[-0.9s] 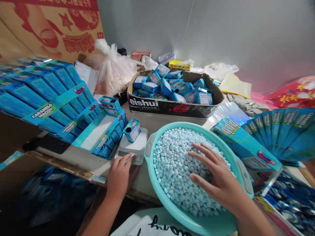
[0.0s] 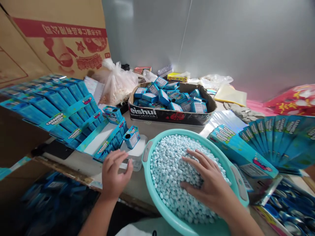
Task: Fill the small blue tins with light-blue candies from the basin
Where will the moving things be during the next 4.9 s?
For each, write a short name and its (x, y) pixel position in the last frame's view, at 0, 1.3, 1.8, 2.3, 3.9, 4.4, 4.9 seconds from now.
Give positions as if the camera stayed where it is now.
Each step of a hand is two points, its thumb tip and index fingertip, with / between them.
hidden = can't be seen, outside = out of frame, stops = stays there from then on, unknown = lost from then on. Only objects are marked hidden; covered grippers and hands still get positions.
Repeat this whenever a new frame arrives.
small blue tin: (131, 137) (193, 143) (206, 127) (199, 130) (198, 129) (198, 129) (203, 136)
handful of light-blue candies: hidden hidden (194, 174) (204, 171) (203, 163) (208, 160) (236, 122)
left hand: (130, 158)/(128, 149) (194, 151)/(186, 126) (213, 140)/(204, 127) (198, 140)/(201, 127) (200, 137)/(197, 127) (198, 137)/(197, 128) (203, 146)/(207, 132)
right hand: (183, 179)/(181, 158) (190, 174)/(183, 165) (189, 175)/(182, 166) (193, 167)/(191, 165) (204, 145)/(201, 150) (207, 140)/(207, 146) (244, 100)/(243, 109)

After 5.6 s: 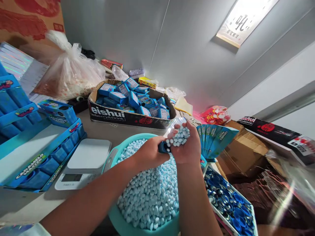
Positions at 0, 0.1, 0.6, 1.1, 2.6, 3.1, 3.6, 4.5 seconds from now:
left hand: (167, 157)/(169, 152) (166, 157)/(169, 152) (166, 157)/(167, 153) (166, 157)/(168, 152) (174, 159)/(171, 153) (177, 155)/(173, 149) (172, 153)/(172, 140) (176, 154)/(170, 135)
right hand: (186, 120)/(184, 126) (185, 120)/(184, 126) (184, 123)/(183, 129) (184, 124)/(183, 131) (187, 126)/(178, 135) (180, 129)/(169, 132) (156, 177)/(155, 162) (150, 184)/(150, 174)

